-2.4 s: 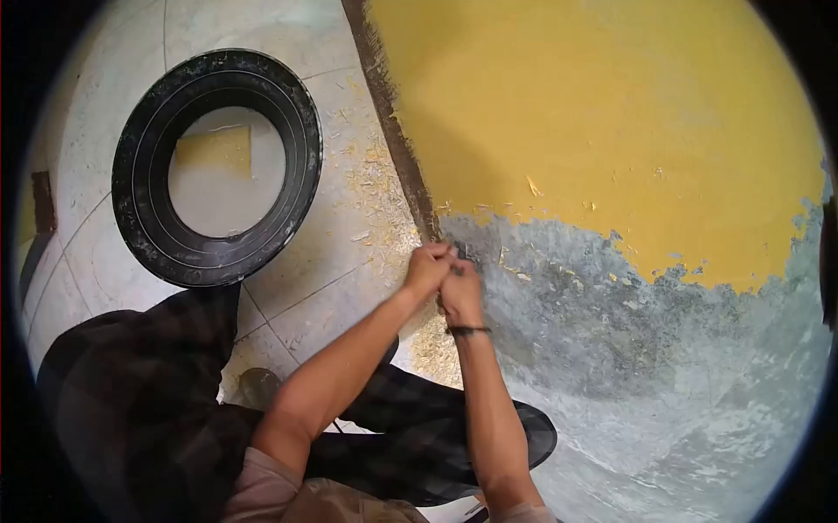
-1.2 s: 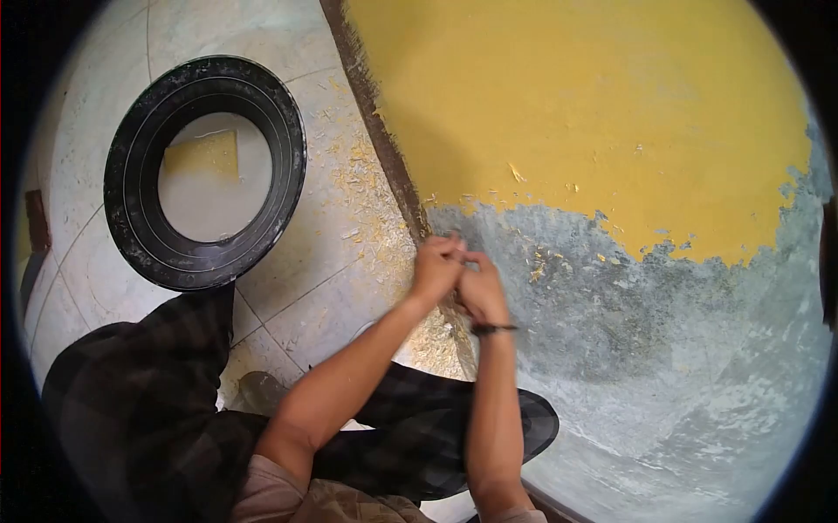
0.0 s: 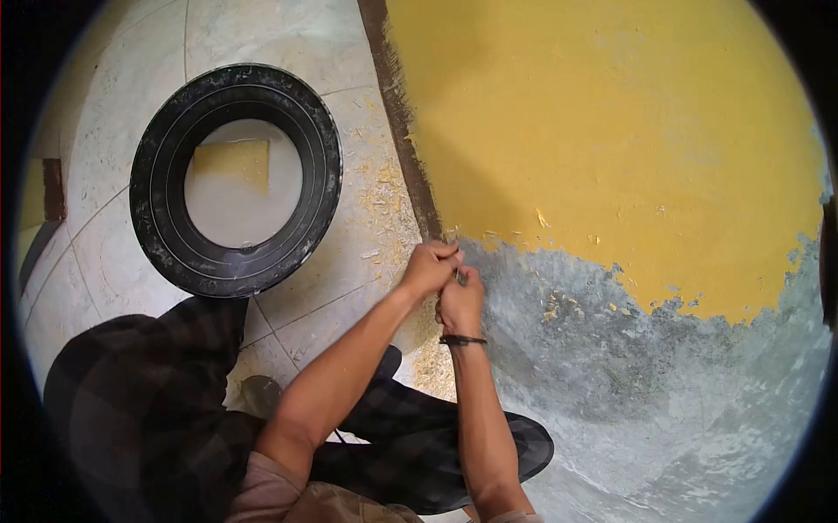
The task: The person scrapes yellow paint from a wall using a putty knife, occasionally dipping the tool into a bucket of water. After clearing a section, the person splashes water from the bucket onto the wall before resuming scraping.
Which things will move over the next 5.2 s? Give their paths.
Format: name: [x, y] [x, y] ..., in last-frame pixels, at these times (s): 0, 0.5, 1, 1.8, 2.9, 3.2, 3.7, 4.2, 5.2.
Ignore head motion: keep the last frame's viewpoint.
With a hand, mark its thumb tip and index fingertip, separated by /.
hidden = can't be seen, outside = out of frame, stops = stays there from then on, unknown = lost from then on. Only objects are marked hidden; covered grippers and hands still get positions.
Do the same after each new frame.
metal putty knife: [458, 267] [465, 273] [462, 270] [458, 265] [449, 255] [453, 261] [456, 260] [449, 257] [518, 301]
left hand: [461, 255]/[461, 250] [467, 259]/[464, 252] [462, 262]/[457, 252] [457, 256]/[454, 245] [452, 257]/[451, 255] [453, 261]/[450, 257] [454, 245]/[454, 249] [449, 252]/[450, 252] [526, 294]/[518, 285]
right hand: [449, 269]/[453, 271] [457, 276]/[461, 274] [450, 265]/[454, 265] [445, 270]/[450, 266] [441, 267]/[441, 263] [445, 273]/[447, 269] [443, 263]/[446, 263] [439, 263]/[441, 260] [510, 309]/[513, 299]

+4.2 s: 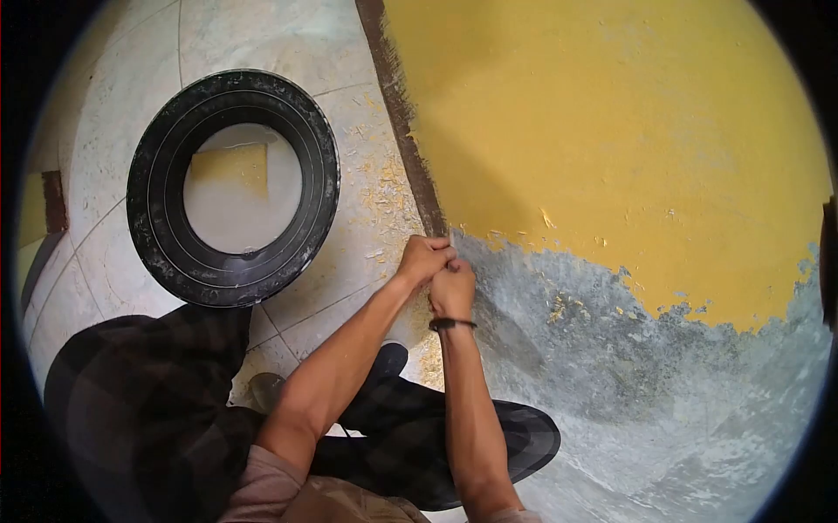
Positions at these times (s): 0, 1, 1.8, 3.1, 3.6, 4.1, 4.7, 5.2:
metal putty knife: [453, 256] [523, 302] [500, 281] [502, 283] [484, 272] [484, 277] [495, 275] [464, 259]
left hand: [453, 251]/[454, 250] [530, 296]/[523, 286] [503, 272]/[498, 271] [497, 253]/[508, 278] [484, 252]/[494, 277] [480, 257]/[491, 274] [486, 250]/[495, 269] [467, 245]/[478, 264]
right hand: [443, 262]/[445, 259] [514, 311]/[517, 300] [493, 285]/[492, 284] [490, 294]/[496, 286] [477, 286]/[481, 279] [474, 289]/[483, 284] [483, 287]/[492, 280] [457, 275]/[470, 269]

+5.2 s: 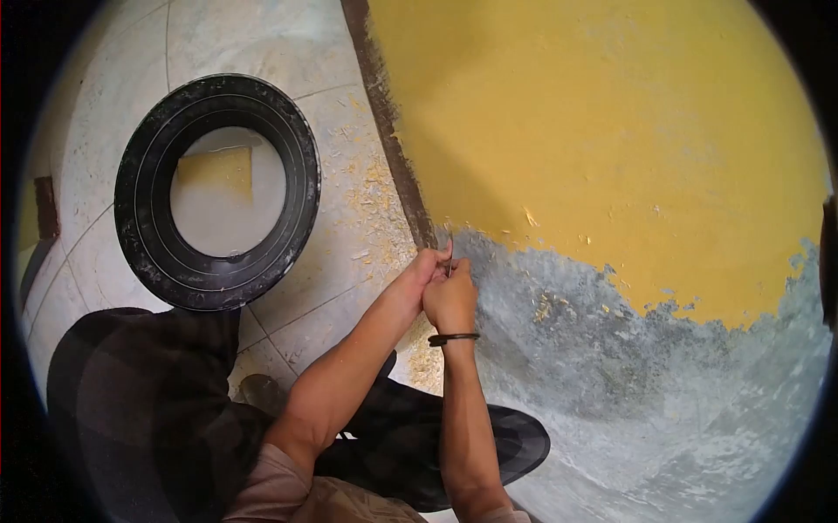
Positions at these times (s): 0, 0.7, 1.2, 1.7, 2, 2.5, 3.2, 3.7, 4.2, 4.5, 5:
metal putty knife: [449, 259] [443, 260] [437, 250] [452, 264] [440, 253] [440, 250] [436, 251] [437, 244] [435, 247] [432, 242] [437, 249]
left hand: [452, 244]/[463, 264] [443, 253]/[455, 271] [439, 235]/[450, 254] [449, 251]/[459, 266] [446, 245]/[456, 258] [445, 241]/[455, 256] [443, 242]/[458, 260] [437, 237]/[450, 251] [433, 237]/[445, 253] [426, 224]/[443, 242] [436, 239]/[452, 256]
right hand: [441, 275]/[454, 269] [429, 272]/[446, 268] [425, 260]/[438, 259] [439, 274]/[451, 270] [432, 264]/[445, 259] [429, 263]/[446, 257] [428, 262]/[441, 259] [426, 254]/[441, 251] [423, 263]/[440, 255] [425, 253]/[436, 251] [427, 263]/[441, 259]

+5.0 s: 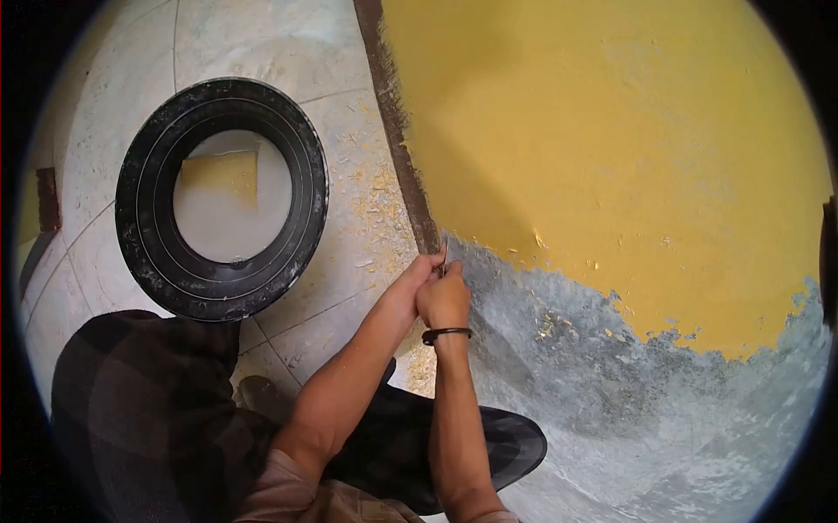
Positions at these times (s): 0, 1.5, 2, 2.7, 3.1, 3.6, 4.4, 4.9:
metal putty knife: [443, 261] [546, 335] [440, 253] [490, 260] [566, 349] [467, 248] [526, 318] [514, 297]
left hand: [442, 251]/[457, 269] [548, 303]/[555, 337] [435, 239]/[458, 258] [488, 238]/[502, 264] [568, 321]/[566, 350] [467, 228]/[482, 251] [525, 291]/[530, 314] [513, 281]/[520, 302]
right hand: [433, 277]/[446, 273] [553, 366]/[554, 336] [438, 254]/[441, 261] [487, 272]/[490, 265] [563, 377]/[569, 356] [463, 263]/[473, 253] [516, 345]/[528, 322] [509, 329]/[517, 307]

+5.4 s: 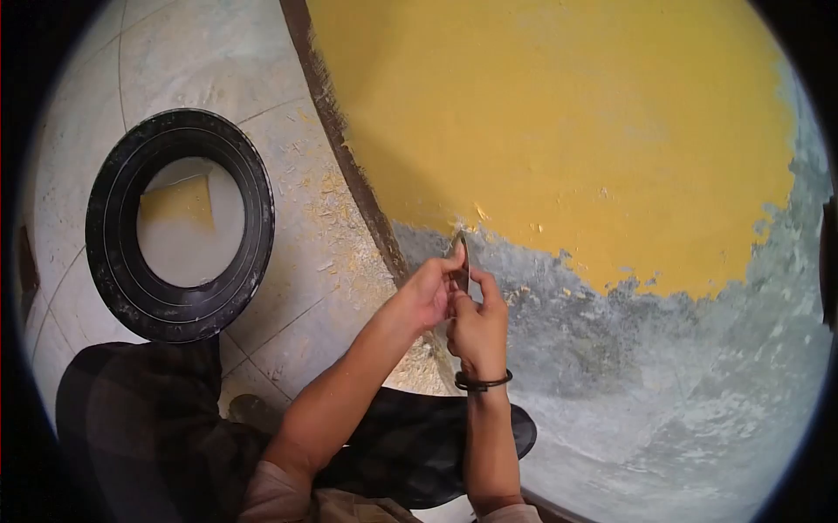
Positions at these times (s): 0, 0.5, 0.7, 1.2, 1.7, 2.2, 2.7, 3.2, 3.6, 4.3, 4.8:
metal putty knife: [462, 268] [471, 284] [462, 286] [492, 309] [467, 296] [451, 271] [464, 281] [511, 311] [464, 260] [501, 280] [477, 262]
left hand: [467, 255]/[477, 277] [470, 264]/[476, 283] [460, 263]/[468, 283] [490, 292]/[494, 312] [467, 279]/[472, 300] [453, 261]/[460, 277] [454, 255]/[463, 275] [507, 285]/[511, 319] [462, 239]/[469, 262] [489, 255]/[499, 278] [477, 245]/[485, 267]
right hand: [464, 294]/[468, 276] [468, 309]/[470, 294] [460, 305]/[465, 287] [487, 328]/[490, 310] [467, 321]/[471, 301] [451, 290]/[457, 275] [461, 304]/[464, 291] [505, 341]/[509, 324] [467, 284]/[473, 272] [498, 303]/[503, 290] [472, 280]/[485, 271]

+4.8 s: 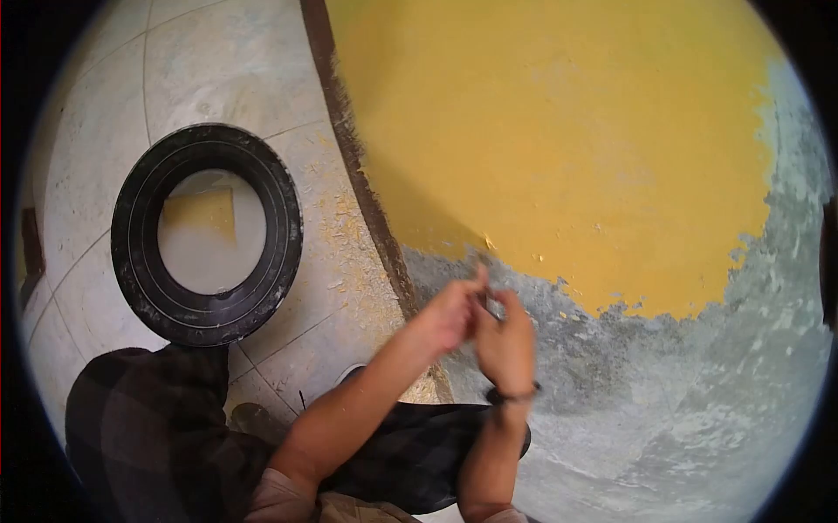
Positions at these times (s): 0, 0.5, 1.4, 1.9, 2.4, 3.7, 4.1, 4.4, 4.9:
metal putty knife: [483, 286] [502, 296] [574, 350] [579, 342] [577, 316] [592, 337] [591, 321] [587, 334] [578, 309]
left hand: [483, 272]/[490, 291] [500, 273]/[498, 298] [574, 399]/[579, 351] [590, 392]/[588, 336] [593, 376]/[593, 327] [608, 381]/[611, 331] [609, 376]/[611, 321] [601, 381]/[602, 327] [599, 372]/[597, 318]
right hand: [479, 303]/[490, 295] [492, 322]/[499, 313] [555, 381]/[570, 355] [565, 383]/[572, 352] [556, 375]/[566, 347] [573, 381]/[577, 354] [574, 373]/[581, 351] [570, 377]/[573, 357] [567, 358]/[569, 342]

